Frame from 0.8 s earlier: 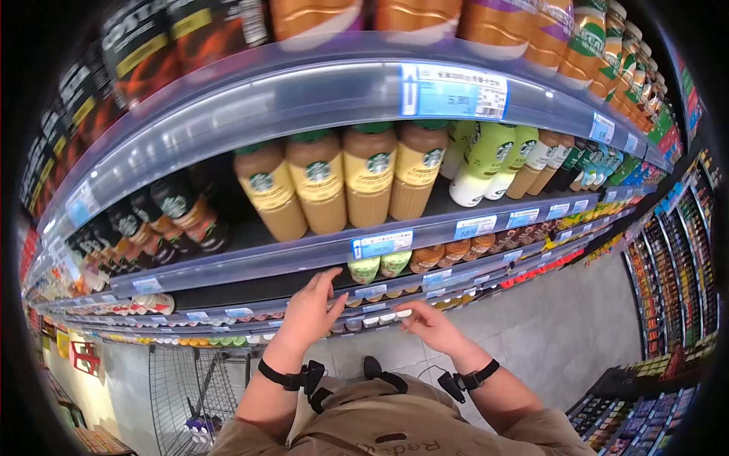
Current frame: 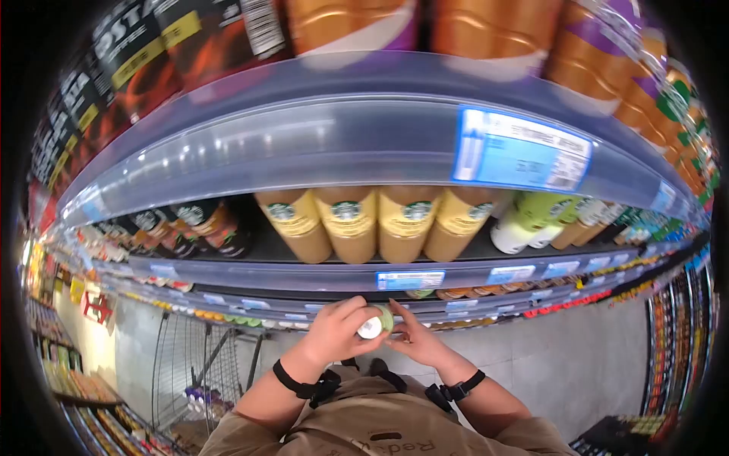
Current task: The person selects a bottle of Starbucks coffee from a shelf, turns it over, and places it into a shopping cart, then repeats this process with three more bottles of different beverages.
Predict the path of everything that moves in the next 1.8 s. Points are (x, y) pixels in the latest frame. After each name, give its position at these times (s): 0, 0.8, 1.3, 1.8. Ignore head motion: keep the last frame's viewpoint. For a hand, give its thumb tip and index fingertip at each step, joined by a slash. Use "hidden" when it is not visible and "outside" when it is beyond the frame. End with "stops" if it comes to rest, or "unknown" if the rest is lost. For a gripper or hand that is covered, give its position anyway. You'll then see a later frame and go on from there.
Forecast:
light green drink bottle: (377, 323) (242, 403) outside (175, 454)
left hand: (383, 335)/(378, 314) (223, 413)/(216, 403) outside outside
right hand: (386, 345)/(390, 305) (278, 394)/(271, 383) (195, 445)/(200, 443) (178, 436)/(186, 440)

